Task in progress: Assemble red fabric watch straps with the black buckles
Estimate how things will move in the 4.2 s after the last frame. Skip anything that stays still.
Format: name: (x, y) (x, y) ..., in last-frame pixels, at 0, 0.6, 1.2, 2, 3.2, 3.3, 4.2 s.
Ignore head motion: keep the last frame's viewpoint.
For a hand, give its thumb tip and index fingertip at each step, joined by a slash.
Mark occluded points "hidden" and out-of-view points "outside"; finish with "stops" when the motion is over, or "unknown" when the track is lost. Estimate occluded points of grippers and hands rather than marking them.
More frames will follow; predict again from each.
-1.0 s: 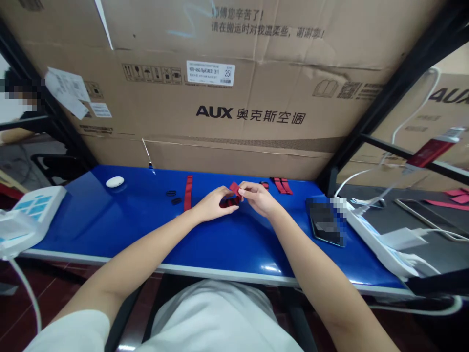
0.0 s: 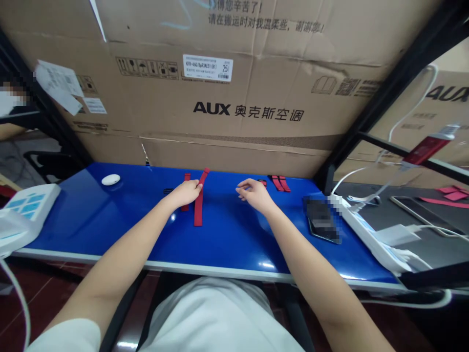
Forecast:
red fabric strap: (262, 184) (263, 188) (256, 187) (223, 204) (222, 201) (223, 201) (228, 192)
black plastic buckle: (200, 195) (188, 187) stops
left hand: (203, 184)/(200, 192) (177, 182)/(171, 180) (203, 183)/(200, 183) (229, 208)/(228, 203) (227, 206)/(229, 199) (226, 206)/(228, 200) (232, 203)/(232, 197)
right hand: (235, 188)/(238, 187) (258, 194)/(268, 188) (239, 200)/(245, 190) (233, 205)/(228, 202) (226, 200)/(231, 202) (227, 200)/(232, 202) (233, 191)/(233, 194)

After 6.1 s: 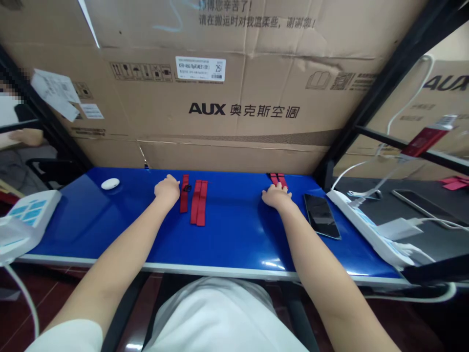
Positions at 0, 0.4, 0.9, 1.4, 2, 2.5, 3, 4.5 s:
red fabric strap: (274, 181) (268, 184) (227, 201) (227, 201) (224, 204) (222, 201) (227, 192) (198, 195)
left hand: (180, 182)/(171, 181) (178, 188)/(167, 187) (222, 202)/(228, 199) (229, 207)/(227, 199) (229, 210)/(228, 202) (227, 207)/(227, 200) (229, 204)/(229, 196) (186, 181)/(176, 179)
right hand: (264, 191)/(272, 186) (255, 199)/(258, 194) (231, 203)/(222, 202) (230, 206)/(231, 199) (231, 207)/(232, 204) (230, 198)/(232, 201) (236, 188)/(238, 191) (267, 192)/(273, 189)

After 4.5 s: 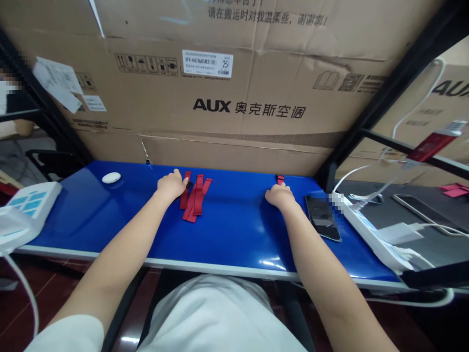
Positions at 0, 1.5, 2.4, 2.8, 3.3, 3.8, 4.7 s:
red fabric strap: (281, 182) (231, 201) (231, 203) (237, 194) (246, 188) (249, 189) (236, 201)
left hand: (188, 178)/(177, 176) (234, 208)/(232, 201) (233, 209)/(235, 202) (233, 205)/(233, 198) (229, 198)/(229, 199) (234, 197)/(230, 202) (237, 206)/(234, 203)
right hand: (268, 192)/(274, 190) (232, 205)/(230, 197) (235, 201)/(237, 203) (246, 189)/(249, 193) (260, 175)/(258, 179) (265, 177)/(265, 181) (234, 196)/(236, 203)

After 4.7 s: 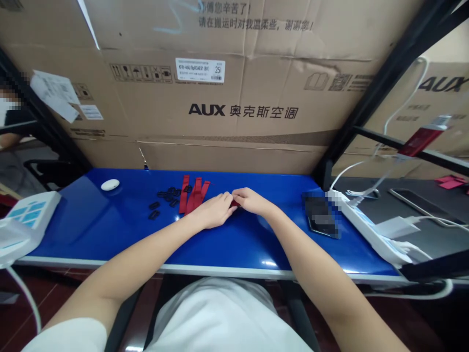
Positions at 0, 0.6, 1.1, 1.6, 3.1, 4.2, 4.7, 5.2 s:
red fabric strap: (234, 202) (263, 199) (264, 201) (268, 201) (249, 199) (254, 200) stops
black plastic buckle: hidden (223, 201) (231, 200) (226, 200) (220, 191) (226, 194) stops
left hand: (236, 208)/(233, 204) (226, 202)/(223, 195) (229, 203)/(227, 192) (227, 203)/(227, 205) (231, 195)/(227, 192) (230, 193)/(227, 191) (233, 198)/(232, 190) (232, 198)/(231, 191)
right hand: (232, 198)/(235, 204) (245, 198)/(247, 195) (241, 202)/(241, 202) (245, 200)/(245, 200) (235, 195)/(236, 198) stops

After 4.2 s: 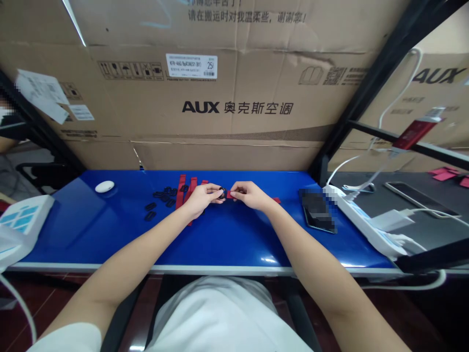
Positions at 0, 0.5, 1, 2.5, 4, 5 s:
red fabric strap: (251, 198) (251, 198) (251, 198) (249, 194) (236, 195) (228, 194)
black plastic buckle: (222, 193) (224, 192) (225, 193) (232, 191) stops
black plastic buckle: hidden hidden hidden (211, 193) (221, 195) (223, 192)
left hand: (226, 191)/(223, 190) (229, 196)/(228, 189) (228, 196)/(227, 189) (221, 200)/(217, 195) (223, 195)/(224, 190) (225, 194)/(225, 188)

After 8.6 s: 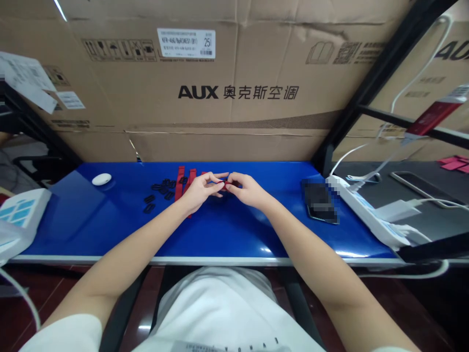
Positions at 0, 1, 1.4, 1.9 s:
left hand: (225, 185)/(219, 186) (228, 186)/(227, 174) (227, 191)/(227, 180) (225, 184)/(222, 176)
right hand: (227, 186)/(231, 190) (227, 180)/(230, 183) (226, 187)/(231, 189) (221, 187)/(221, 177)

